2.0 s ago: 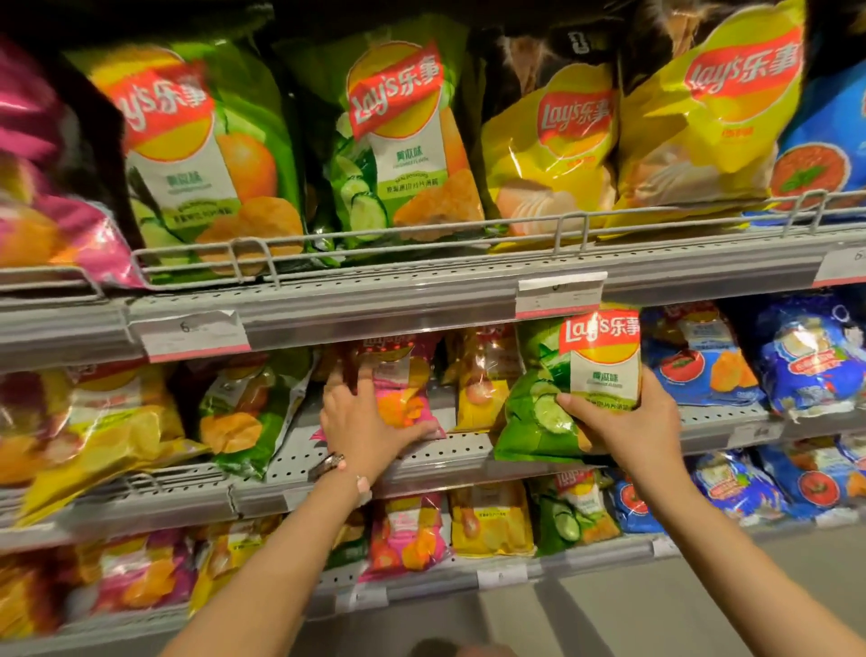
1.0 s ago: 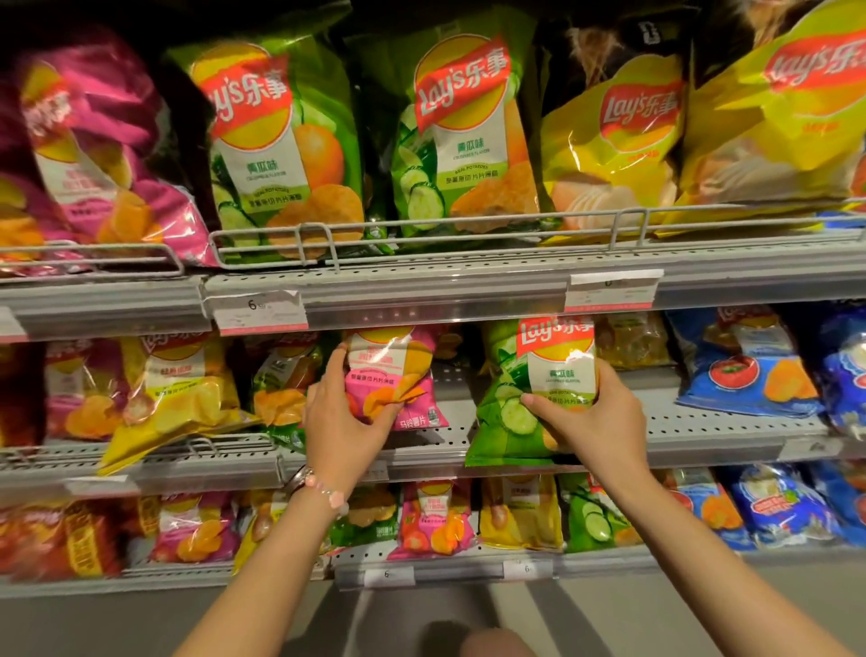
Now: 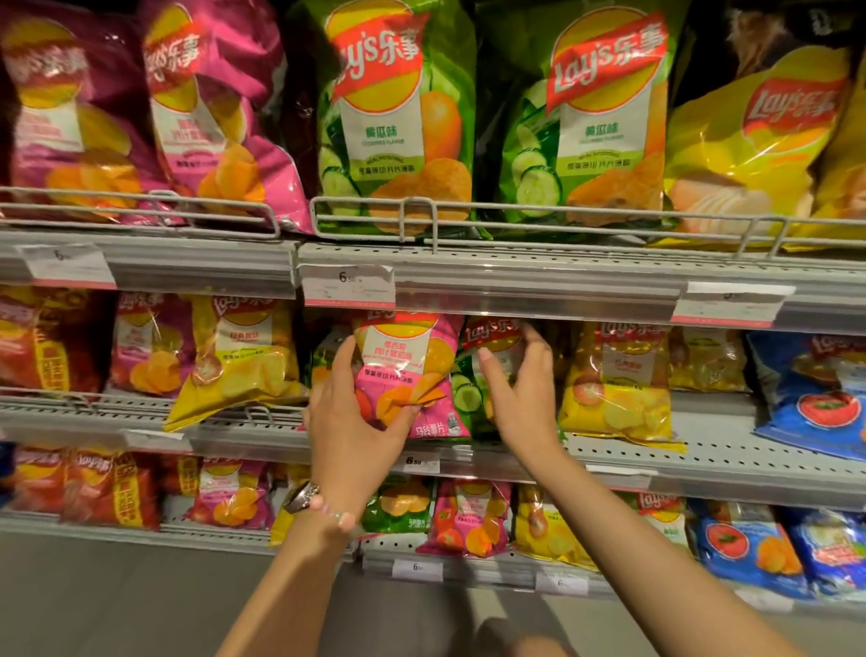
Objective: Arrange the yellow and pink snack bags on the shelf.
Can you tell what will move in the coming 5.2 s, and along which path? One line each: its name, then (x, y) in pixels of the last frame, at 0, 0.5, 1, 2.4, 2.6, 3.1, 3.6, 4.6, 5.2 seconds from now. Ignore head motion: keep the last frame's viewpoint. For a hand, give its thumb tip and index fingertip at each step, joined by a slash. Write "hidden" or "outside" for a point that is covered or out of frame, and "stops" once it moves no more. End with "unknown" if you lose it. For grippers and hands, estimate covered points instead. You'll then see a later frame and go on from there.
pink Lay's bag: (406, 373) (428, 372) (423, 372) (268, 349) (259, 348) (278, 351) stops
yellow Lay's bag: (241, 359) (241, 359) (247, 347) (102, 382) (86, 377) (189, 376) (378, 395) (717, 383) (724, 393)
left hand: (416, 404)/(351, 334) (435, 412)/(378, 343) (297, 381)/(205, 335) (138, 436)/(40, 380) (119, 434)/(26, 381) (213, 433)/(144, 372) (387, 474)/(337, 392) (550, 481)/(548, 370) (521, 471)/(540, 375)
right hand: (476, 350)/(520, 324) (422, 378)/(470, 324) (426, 377)/(479, 317) (258, 343)/(299, 345) (247, 348)/(303, 332) (268, 350)/(302, 334) (337, 391)/(421, 354) (731, 358)/(773, 338) (742, 390)/(764, 370)

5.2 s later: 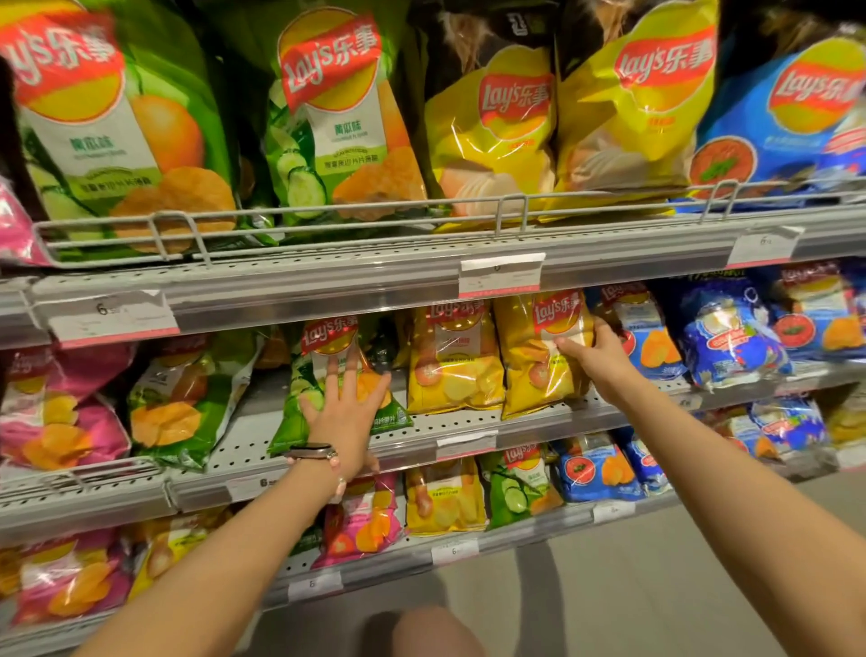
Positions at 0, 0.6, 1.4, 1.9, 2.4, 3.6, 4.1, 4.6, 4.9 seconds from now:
green cucumber Lay's bag: (521, 484) (521, 484) (521, 484) (521, 484) (517, 480) (492, 496) (376, 506) (356, 510) (370, 501)
pink Lay's bag: (361, 520) (361, 520) (361, 520) (361, 520) (352, 515) (355, 515) (276, 529) (261, 538) (285, 535)
left hand: (380, 463)/(384, 366) (382, 462)/(382, 366) (382, 459)/(381, 364) (395, 555)/(421, 505) (408, 517)/(431, 480) (365, 527)/(324, 510) (286, 532)/(219, 521) (265, 547)/(201, 541) (296, 552)/(239, 536)
right hand: (553, 343)/(570, 323) (516, 362)/(563, 320) (519, 361)/(554, 326) (516, 481)/(514, 464) (514, 493)/(540, 459) (492, 507)/(507, 497) (378, 506)/(397, 498) (351, 515)/(388, 500) (285, 531)/(315, 504)

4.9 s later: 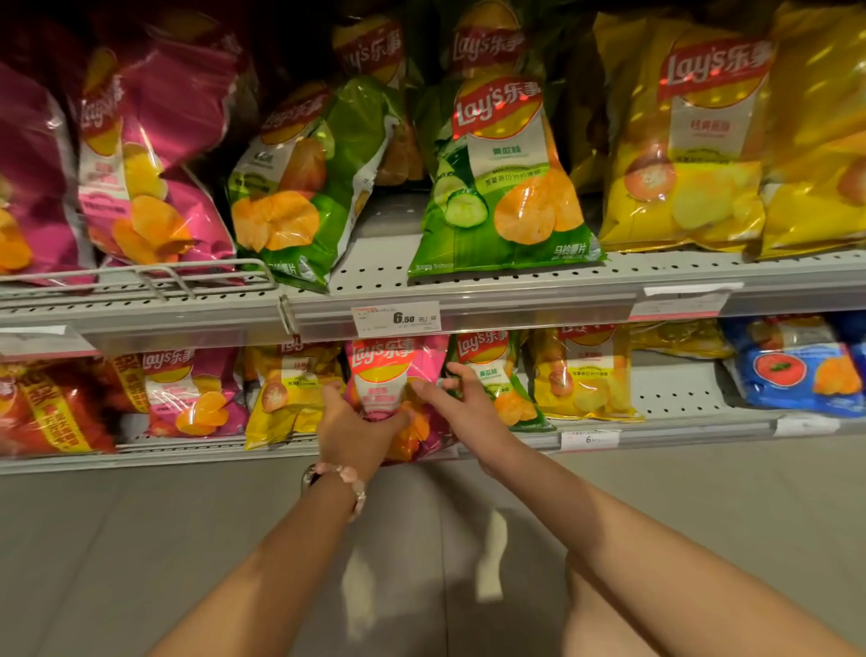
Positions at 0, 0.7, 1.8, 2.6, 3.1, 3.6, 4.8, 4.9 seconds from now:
pink Lay's bag: (398, 393) (409, 400) (418, 403) (314, 385) (306, 380) hidden (312, 391) (312, 391)
yellow Lay's bag: (291, 393) (293, 386) (307, 387) (197, 403) (212, 412) (312, 412) (673, 380) (697, 377)
left hand: (425, 409)/(357, 384) (360, 381)/(327, 379) (274, 400)/(266, 396) (141, 447)/(130, 434) (156, 459)/(150, 440) (272, 454)/(264, 437) (710, 358)/(696, 335) (753, 317)/(797, 283)
right hand: (413, 384)/(440, 362) (418, 401)/(433, 375) (428, 410)/(446, 380) (322, 362)/(355, 370) (307, 369)/(341, 360) (308, 412)/(347, 383) (669, 355)/(697, 340) (692, 351)/(730, 341)

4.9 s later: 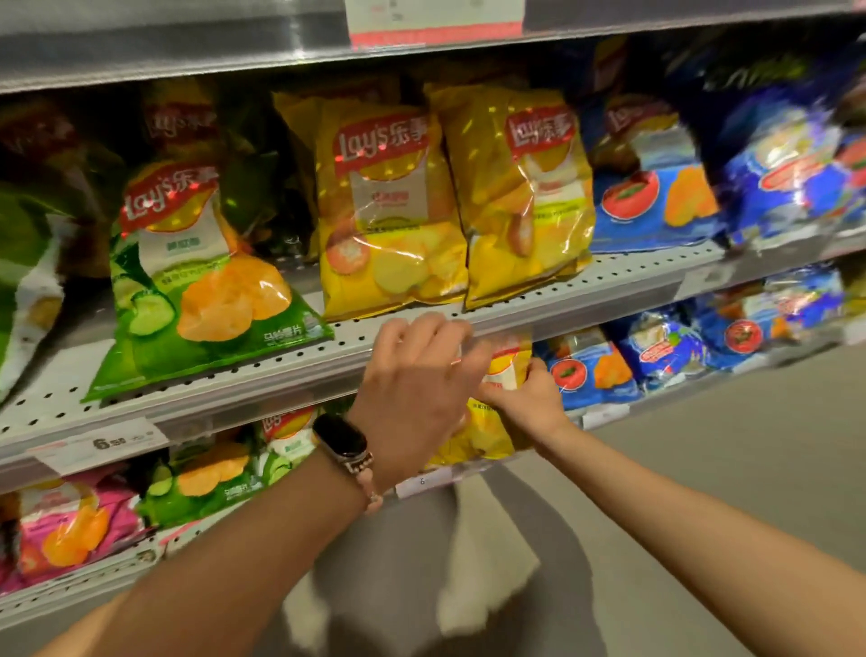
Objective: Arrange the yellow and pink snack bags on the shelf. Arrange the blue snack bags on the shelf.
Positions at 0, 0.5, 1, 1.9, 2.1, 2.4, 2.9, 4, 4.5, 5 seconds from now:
yellow Lay's bag: (487, 406) (497, 398) (502, 413) (509, 385) stops
blue angel snack bag: (660, 348) (660, 348) (660, 348) (660, 348) (660, 348) (660, 348) (670, 336) (667, 344) (617, 372) (650, 365)
blue Lay's bag: (737, 325) (737, 325) (737, 325) (737, 325) (737, 325) (737, 325) (747, 316) (773, 313) (717, 326) (759, 317)
left hand: (460, 372)/(478, 339) (487, 332)/(553, 247) (484, 342)/(541, 257) (494, 384)/(511, 257) (507, 355)/(503, 247) (698, 386)/(658, 334) (695, 327)/(638, 325) (686, 332)/(632, 328) (637, 363)/(573, 345) (676, 356)/(597, 340)
right hand: (470, 388)/(505, 369) (509, 357)/(517, 352) (484, 391)/(499, 373) (527, 389)/(527, 366) (596, 368)/(589, 340) (711, 333)/(707, 301) (735, 320)/(751, 297) (726, 315)/(752, 285) (642, 330)/(660, 314) (658, 319)/(662, 308)

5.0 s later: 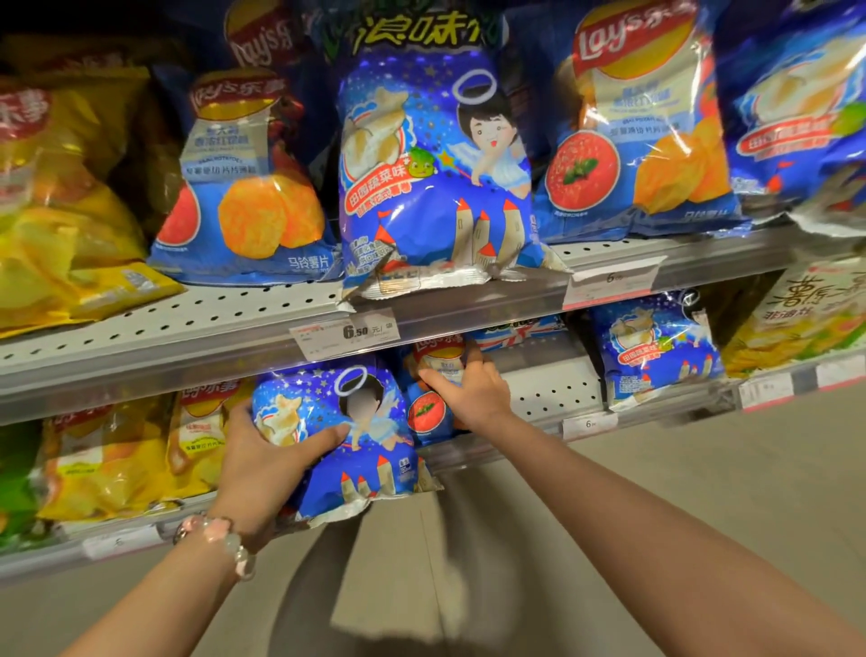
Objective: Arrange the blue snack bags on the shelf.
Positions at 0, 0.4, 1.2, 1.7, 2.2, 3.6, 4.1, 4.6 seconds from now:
blue angel snack bag: (341, 436) (400, 433) (562, 368) (536, 370) (533, 368) (557, 372) stops
blue angel snack bag: (433, 160) (433, 160) (433, 160) (433, 160) (433, 160) (439, 164) (271, 176) (288, 157)
blue Lay's bag: (639, 122) (639, 122) (639, 122) (639, 122) (639, 122) (624, 127) (470, 155) (452, 139)
left hand: (352, 430)/(284, 396) (402, 432)/(345, 391) (439, 362)/(452, 316) (425, 317)/(472, 219) (430, 339)/(470, 223) (458, 185)/(353, 121) (271, 202)/(113, 71) (290, 181)/(123, 40)
right hand: (417, 367)/(464, 349) (379, 410)/(423, 368) (558, 331)/(570, 313) (542, 348)/(569, 315) (550, 344)/(582, 329) (636, 142)/(713, 60) (478, 148)/(544, 68) (444, 104)/(509, 78)

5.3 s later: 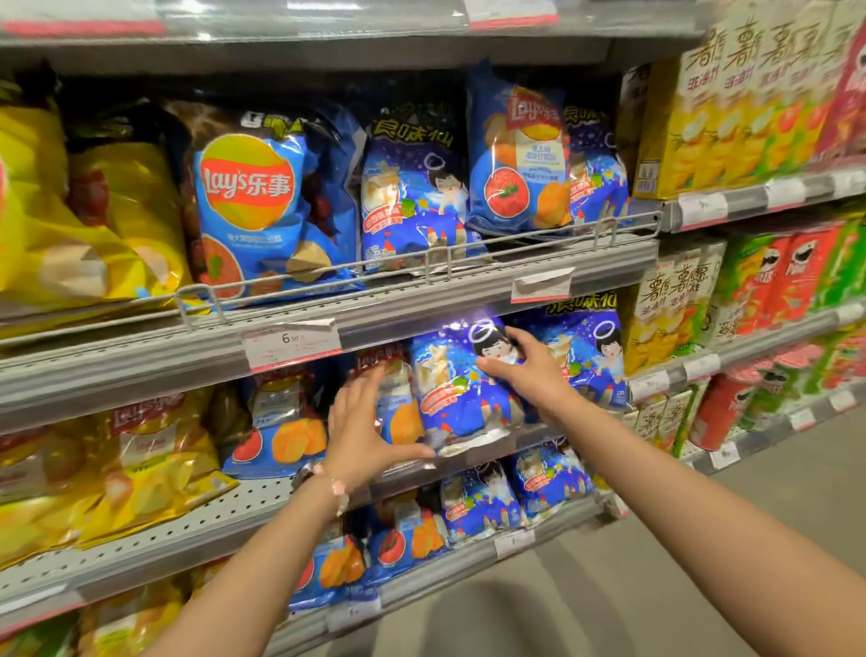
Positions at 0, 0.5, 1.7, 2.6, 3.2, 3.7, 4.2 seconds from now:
blue angel snack bag: (464, 379) (479, 378) (489, 414) stops
blue angel snack bag: (415, 190) (415, 190) (415, 190) (433, 203) (420, 216) (436, 189) (438, 186)
blue Lay's bag: (521, 156) (521, 156) (521, 156) (520, 190) (521, 197) (531, 178) (570, 160)
left hand: (447, 447)/(384, 361) (422, 436)/(407, 376) (457, 240)/(460, 253) (443, 201)/(376, 205) (431, 222)/(374, 212) (447, 156)/(397, 194) (427, 166)/(387, 175)
right hand: (476, 362)/(497, 332) (493, 357)/(517, 336) (513, 225)/(514, 214) (533, 196)/(549, 178) (526, 197)/(530, 207) (540, 184)/(544, 173) (573, 160)/(571, 162)

